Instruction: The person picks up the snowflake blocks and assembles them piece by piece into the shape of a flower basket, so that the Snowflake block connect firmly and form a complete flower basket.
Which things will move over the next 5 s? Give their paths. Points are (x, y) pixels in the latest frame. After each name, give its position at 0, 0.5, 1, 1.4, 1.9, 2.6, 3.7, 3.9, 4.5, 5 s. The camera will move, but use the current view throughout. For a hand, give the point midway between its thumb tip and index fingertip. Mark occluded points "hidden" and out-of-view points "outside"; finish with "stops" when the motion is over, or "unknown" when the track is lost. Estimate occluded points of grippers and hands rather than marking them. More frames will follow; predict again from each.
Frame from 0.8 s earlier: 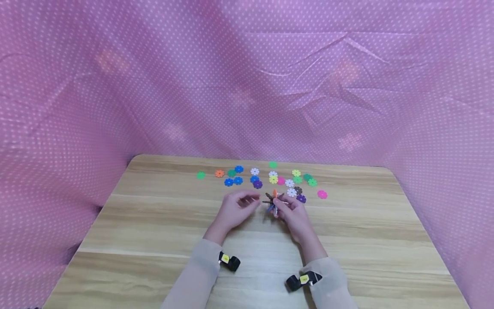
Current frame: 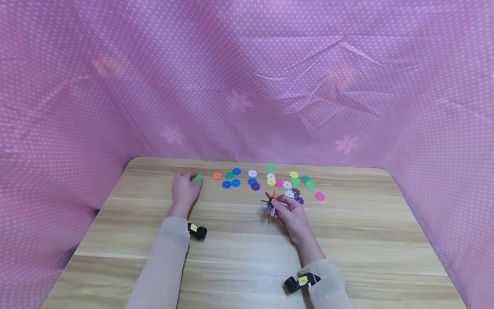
light green snowflake block: (198, 177) (219, 184) (245, 192) (260, 200) (261, 201) (264, 197) (271, 190) stops
blue snowflake block: (226, 185) (226, 185) (226, 185) (226, 185) (226, 185) hidden (240, 199) (248, 196) (263, 198) (264, 199)
left hand: (196, 177) (209, 182) (240, 193) (256, 199) (258, 203) (236, 188) (238, 199) (245, 195) (258, 197) (259, 199)

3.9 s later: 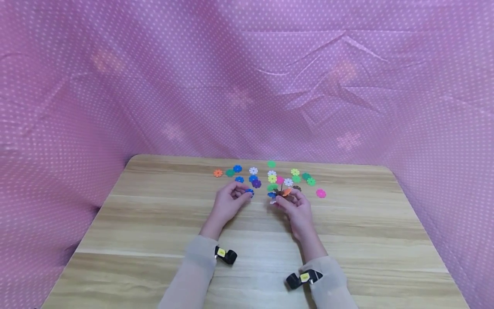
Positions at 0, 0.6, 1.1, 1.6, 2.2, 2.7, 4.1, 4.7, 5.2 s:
light green snowflake block: (272, 187) (272, 188) (270, 188) (269, 191) (267, 191) (275, 186) (286, 183) (283, 184) (282, 186)
blue snowflake block: (249, 192) (265, 194) (266, 196) (267, 198) (266, 198) (267, 194) (275, 184) (273, 185) (271, 187)
blue snowflake block: (239, 179) (239, 179) (239, 179) (239, 179) (239, 179) (239, 180) (250, 197) (262, 190) (265, 194)
left hand: (247, 192) (260, 194) (261, 196) (262, 200) (260, 196) (241, 186) (248, 198) (257, 190) (261, 194)

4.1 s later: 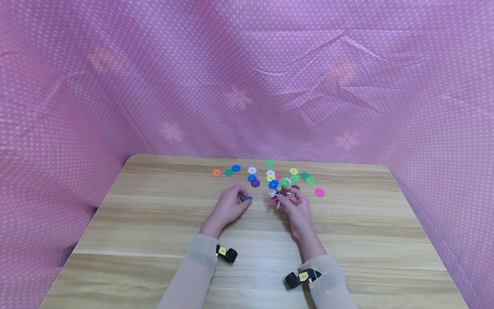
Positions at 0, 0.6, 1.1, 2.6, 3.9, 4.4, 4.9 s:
blue snowflake block: (249, 197) (260, 191) (263, 194) (267, 193) (267, 190) (272, 185) (270, 185)
orange snowflake block: (217, 173) (217, 173) (217, 173) (217, 174) (225, 183) (258, 192) (264, 194)
left hand: (247, 198) (256, 190) (259, 194) (218, 176) (227, 185) (260, 195) (266, 199)

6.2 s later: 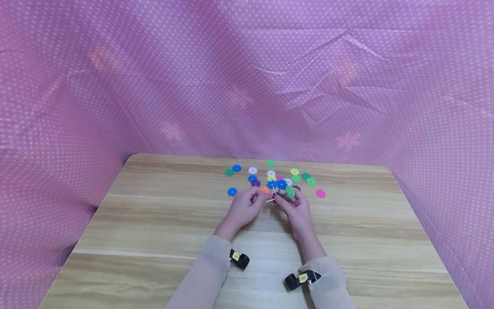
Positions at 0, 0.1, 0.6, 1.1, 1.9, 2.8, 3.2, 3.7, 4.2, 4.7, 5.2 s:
light green snowflake block: (290, 191) (291, 193) (294, 199) (295, 199) (294, 198) (294, 199) (293, 200) (292, 201) (291, 201) (293, 201) (295, 199)
blue snowflake block: (282, 185) (284, 185) (289, 188) (290, 188) (290, 188) (290, 189) (289, 190) (288, 192) (286, 191) (290, 192) (292, 189)
blue snowflake block: (272, 185) (274, 185) (280, 185) (282, 184) (283, 183) (282, 183) (280, 185) (279, 187) (278, 186) (282, 187) (287, 181)
orange snowflake block: (266, 191) (267, 191) (271, 188) (272, 187) (273, 184) (272, 186) (270, 188) (269, 190) (268, 187) (273, 188) (276, 181)
blue snowflake block: (232, 191) (232, 191) (232, 191) (232, 191) (258, 191) (265, 195) (266, 197) (266, 199) (264, 197) (266, 196) (270, 189)
left hand: (262, 197) (262, 197) (237, 189) (230, 191) (253, 188) (262, 195) (262, 197) (261, 200) (258, 195) (229, 174) (231, 176)

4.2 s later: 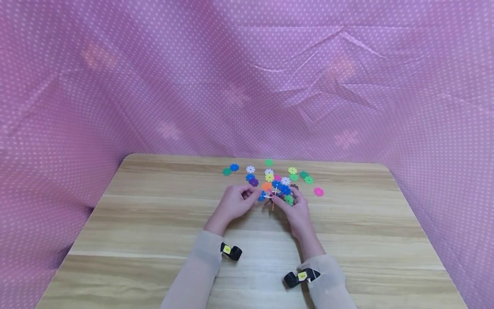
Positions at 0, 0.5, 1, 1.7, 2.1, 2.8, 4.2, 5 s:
blue snowflake block: (276, 185) (280, 186) (284, 180) (285, 185) (287, 186) (286, 185) (290, 183) (295, 190)
orange snowflake block: (266, 186) (270, 187) (274, 180) (276, 180) (278, 181) (276, 182) (281, 178) (289, 179)
blue snowflake block: (262, 197) (264, 195) (268, 188) (266, 186) (268, 186) (266, 187) (271, 181) (280, 176)
dark green snowflake block: (227, 172) (227, 172) (230, 176) (254, 191) (262, 194) (263, 192) (266, 190) (270, 180)
left hand: (256, 194) (227, 173) (228, 176) (250, 194) (258, 199) (261, 198) (239, 178) (230, 174)

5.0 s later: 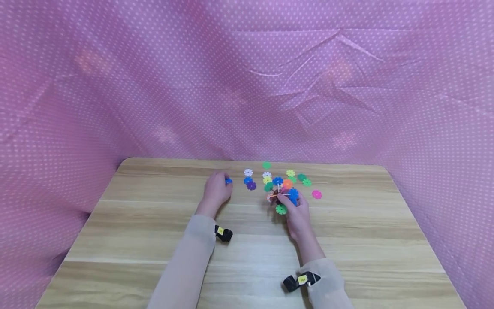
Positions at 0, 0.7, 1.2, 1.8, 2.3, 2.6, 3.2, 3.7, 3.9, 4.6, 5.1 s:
orange snowflake block: (288, 184) (290, 185) (289, 186) (287, 188) (287, 188) (288, 188) (290, 184) (294, 184) (294, 185) (295, 195) (295, 194)
blue snowflake block: (278, 181) (280, 182) (278, 182) (277, 185) (277, 185) (277, 185) (281, 182) (285, 179) (286, 180) (291, 184) (290, 185)
dark green snowflake block: (269, 186) (270, 185) (268, 187) (268, 189) (268, 190) (268, 190) (271, 186) (276, 182) (277, 182) (283, 182) (283, 182)
blue snowflake block: (228, 181) (255, 194) (264, 198) (266, 201) (266, 202) (266, 202) (269, 198) (270, 192) (270, 192) (274, 186) (273, 186)
purple snowflake block: (252, 185) (252, 185) (252, 185) (252, 185) (252, 185) (252, 185) (252, 185) (252, 185) (253, 185) (255, 203) (261, 196)
left hand: (227, 180) (248, 190) (259, 195) (262, 198) (262, 197) (262, 197) (264, 192) (245, 186) (249, 188) (251, 201) (257, 192)

